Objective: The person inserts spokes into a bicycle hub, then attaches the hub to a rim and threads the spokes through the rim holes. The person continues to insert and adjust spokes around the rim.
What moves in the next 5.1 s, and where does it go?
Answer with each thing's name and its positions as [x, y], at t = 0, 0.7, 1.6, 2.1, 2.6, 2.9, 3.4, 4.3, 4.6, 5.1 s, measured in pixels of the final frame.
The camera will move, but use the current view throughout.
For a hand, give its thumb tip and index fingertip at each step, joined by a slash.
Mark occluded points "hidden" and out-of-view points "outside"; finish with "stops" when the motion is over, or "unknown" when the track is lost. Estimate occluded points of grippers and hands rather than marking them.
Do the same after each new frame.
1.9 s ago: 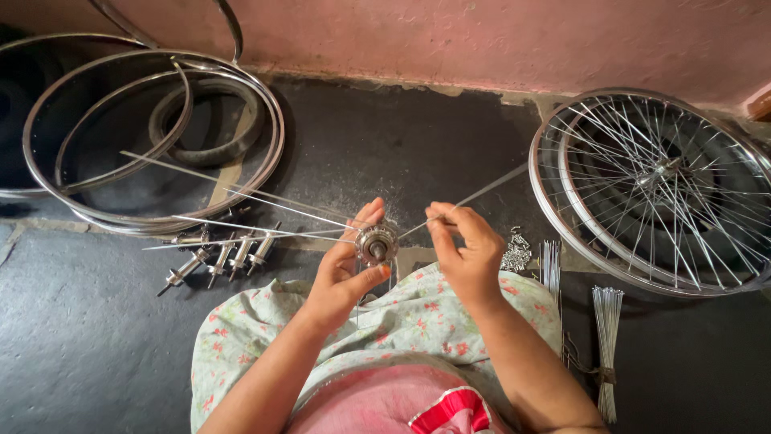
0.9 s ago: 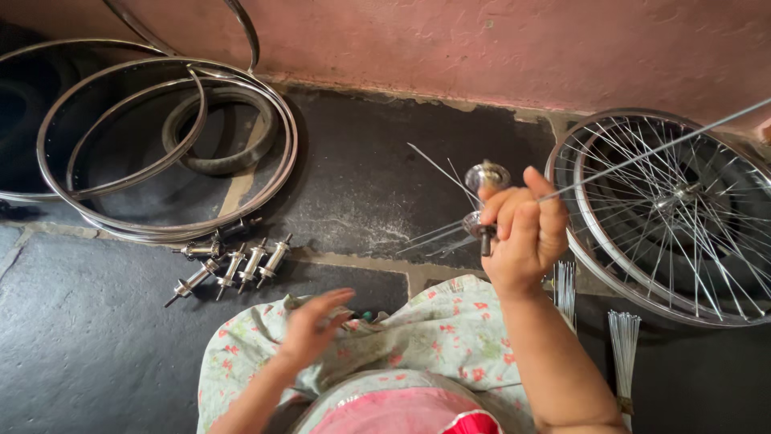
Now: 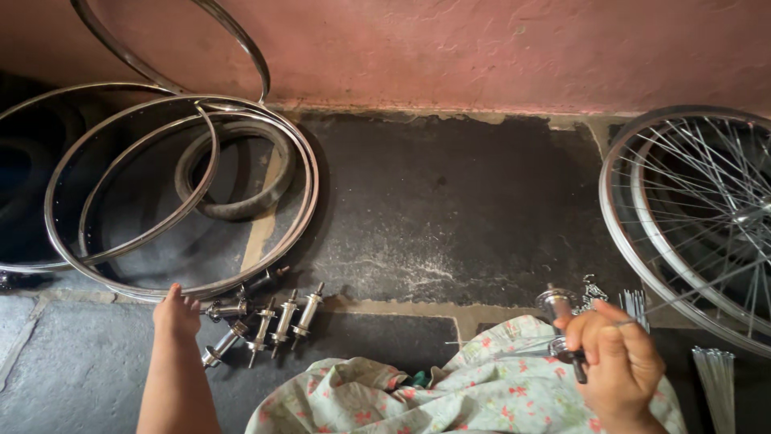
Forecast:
steel bicycle hub with spokes: [561, 323] [561, 316] [551, 285] [549, 262] [583, 258] [600, 260] [601, 258] [609, 259] [607, 259] [588, 259]
large silver bicycle rim: [179, 195] [183, 190] [222, 186] [215, 158] [221, 115] [267, 122] [375, 124] [533, 125] [572, 151] [577, 182]
small silver bicycle rim: [169, 36] [169, 36] [250, 126] [337, 145] [515, 166] stops
left hand: [176, 267]/[174, 270] [160, 253]/[150, 264] [162, 206]/[139, 215] [117, 134]/[67, 130] [136, 96]/[78, 76] [196, 132]/[155, 122] [318, 145]/[290, 131] [467, 155]/[441, 136] [451, 179]/[425, 165] [387, 252]/[366, 246]
right hand: [608, 332]/[595, 309] [605, 323]/[590, 304] [580, 284]/[570, 263] [570, 261]/[562, 238] [609, 265]/[601, 239] [633, 264]/[627, 241] [632, 267]/[628, 240] [644, 271]/[636, 243] [637, 272]/[629, 243] [614, 269]/[605, 244]

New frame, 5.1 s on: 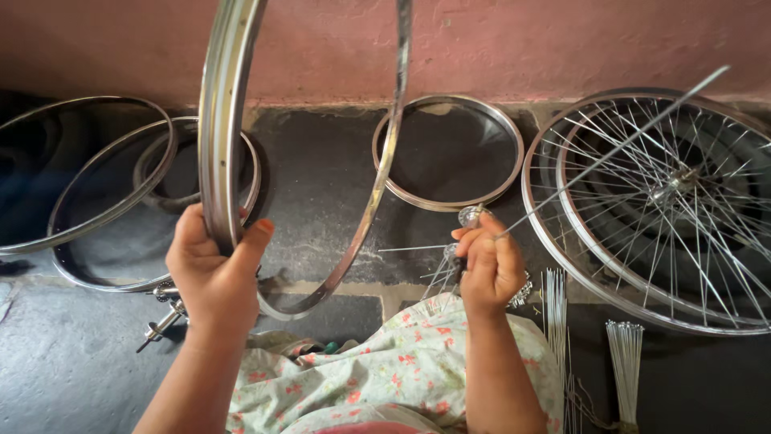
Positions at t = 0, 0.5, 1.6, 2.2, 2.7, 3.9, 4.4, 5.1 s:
steel bicycle hub with spokes: [466, 230] [442, 233] hidden [470, 292] [471, 274] [456, 260] [458, 263] [463, 268]
large silver bicycle rim: [307, 139] [293, 159] [320, 183] [305, 196] [327, 180] [357, 194] [382, 196] [305, 180]
left hand: [262, 223]/[238, 217] [310, 287]/[285, 279] [332, 330]/[303, 260] [319, 244]/[263, 160] [340, 321]/[306, 235] [382, 382]/[366, 317] [374, 382]/[384, 349] [320, 224]/[257, 137]
right hand: [488, 238]/[481, 215] [457, 240]/[448, 220] [425, 244]/[419, 223] [428, 242]/[421, 252] [435, 221]/[428, 200] [418, 200]/[412, 179] [425, 204]/[419, 183] [429, 209]/[422, 187]

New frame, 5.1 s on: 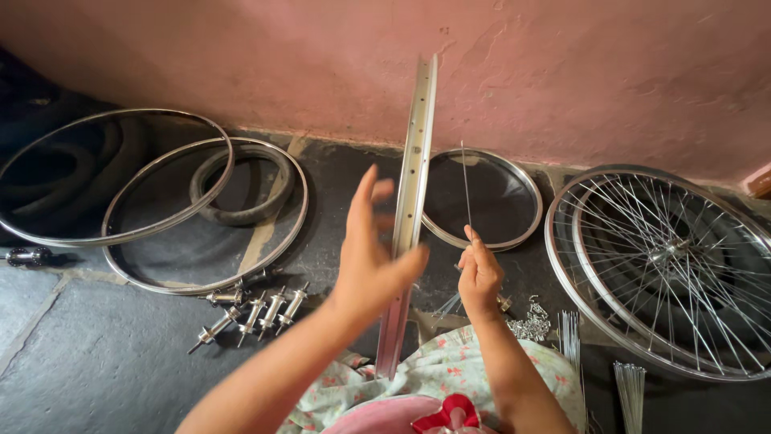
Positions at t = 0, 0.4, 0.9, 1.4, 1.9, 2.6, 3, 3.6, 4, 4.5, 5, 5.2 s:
steel bicycle hub with spokes: [501, 303] [512, 300] [504, 299] [498, 291] [487, 290] [486, 294] [485, 296] [481, 293] [482, 293] [482, 296] stops
large silver bicycle rim: [407, 217] [412, 214] [418, 204] [412, 211] stops
left hand: [416, 254]/[370, 178] [410, 258]/[392, 179] [399, 329]/[384, 285] [401, 353]/[385, 317] [401, 357]/[386, 324] [400, 360]/[385, 329] [398, 359]/[383, 327] [399, 359]/[381, 330] stops
right hand: [472, 249]/[471, 230] [481, 245]/[479, 226] [472, 244]/[469, 226] [463, 239]/[459, 219] [452, 235]/[448, 218] [454, 241]/[449, 222] [451, 240]/[447, 223] [444, 240]/[441, 221] [448, 241]/[445, 224] [447, 240]/[443, 223] [441, 239]/[436, 220] [443, 247]/[439, 225]

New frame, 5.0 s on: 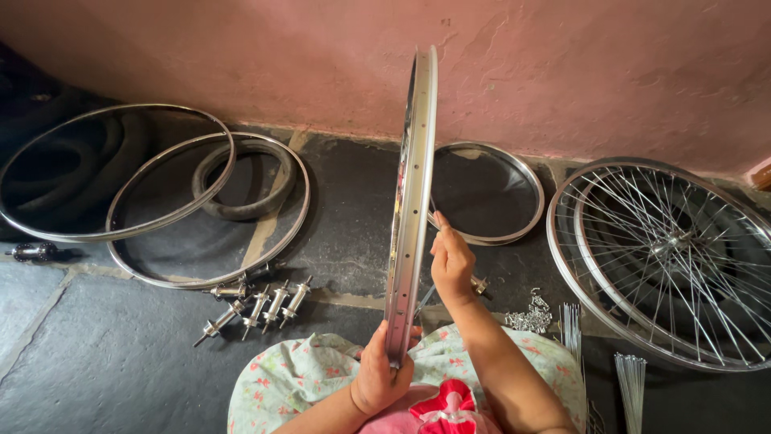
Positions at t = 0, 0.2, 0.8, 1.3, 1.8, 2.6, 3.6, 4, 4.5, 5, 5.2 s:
steel bicycle hub with spokes: [478, 285] [479, 290] [498, 300] [493, 295] [493, 299] [460, 276] [439, 260] [442, 243] [437, 255] [440, 269] [441, 271]
large silver bicycle rim: [412, 207] [415, 208] [400, 215] [400, 220] [403, 222] [412, 214] [416, 212] [411, 198] [419, 203] [423, 219] [422, 221]
left hand: [403, 353]/[385, 324] [403, 354]/[388, 325] [405, 159]/[391, 128] [405, 173]/[407, 159] [407, 177]/[403, 158] [446, 193]/[439, 165] [439, 221]/[443, 199] [433, 228]/[433, 208] [440, 224]/[437, 204] [453, 222]/[454, 202] [456, 218]/[455, 198]
right hand: [443, 232]/[438, 213] [445, 240]/[441, 219] [467, 243]/[462, 224] [454, 245]/[450, 223] [454, 251]/[450, 228] [426, 221]/[424, 204] [538, 295]/[532, 283] [528, 290]/[527, 281] [513, 287]/[514, 287] [492, 218]/[493, 209] [508, 165]/[510, 157]

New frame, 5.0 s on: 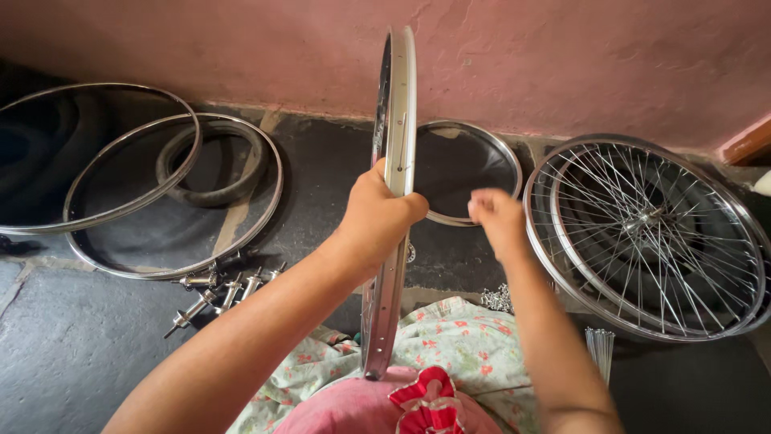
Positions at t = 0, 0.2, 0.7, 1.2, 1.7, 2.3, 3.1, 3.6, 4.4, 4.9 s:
steel bicycle hub with spokes: [408, 253] [409, 255] hidden hidden hidden hidden [390, 264] [386, 254] [389, 244] [391, 247]
large silver bicycle rim: [390, 203] [389, 205] [391, 204] [390, 205] [391, 205] [390, 206] [373, 190] [366, 190] [371, 187] [377, 189]
left hand: [421, 204]/[422, 184] [424, 201]/[423, 180] [431, 206]/[430, 189] [429, 206]/[426, 189] [432, 206]/[430, 187] [431, 211]/[430, 193] [399, 214]/[403, 195] [390, 200]/[397, 181] [394, 199]/[403, 183] [401, 202]/[407, 185]
right hand: [467, 199]/[469, 190] [474, 144]/[475, 136] [415, 122]/[408, 116] [414, 119]/[405, 125] [415, 136]/[414, 114] [397, 134]/[418, 126] [447, 190]/[462, 204] [396, 282]/[398, 278] [383, 266]/[386, 260] [395, 250]/[401, 254]

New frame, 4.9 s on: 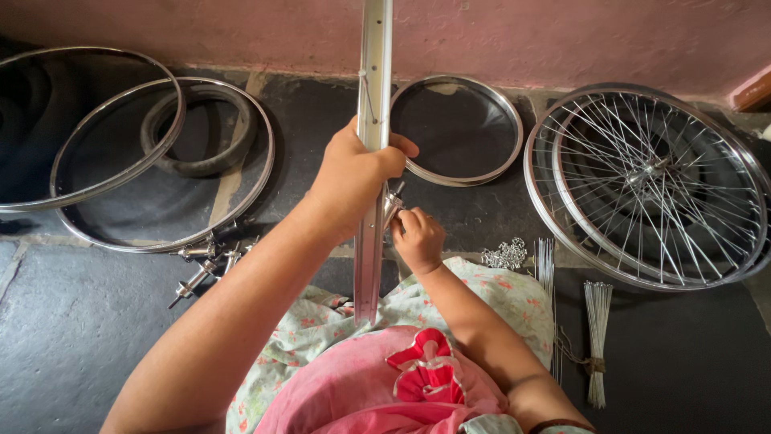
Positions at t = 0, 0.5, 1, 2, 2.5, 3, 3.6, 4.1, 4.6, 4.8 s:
steel bicycle hub with spokes: [389, 209] [384, 207] [376, 206] [387, 201] [388, 186] [399, 192] [405, 171] [404, 171] [403, 184] [400, 201]
large silver bicycle rim: [372, 147] [360, 142] [354, 137] [353, 119] [355, 89] [385, 122] [385, 137] [383, 138] [381, 137] [376, 140]
left hand: [397, 160]/[403, 142] [383, 153]/[389, 134] [373, 148]/[382, 127] [374, 117]/[376, 113] [373, 179]/[341, 137] [391, 245]/[384, 223] [393, 269]/[382, 229] [397, 262]/[373, 224] [398, 261]/[372, 221] [393, 256]/[378, 212]
right hand: [394, 212]/[400, 217] [396, 209]/[402, 212] [391, 205]/[394, 202] [410, 205]/[413, 203] [415, 226]/[404, 217] [425, 222]/[417, 223] [408, 192]/[401, 190] [404, 188]/[395, 184] [401, 196]/[392, 195] [394, 212]/[381, 212]

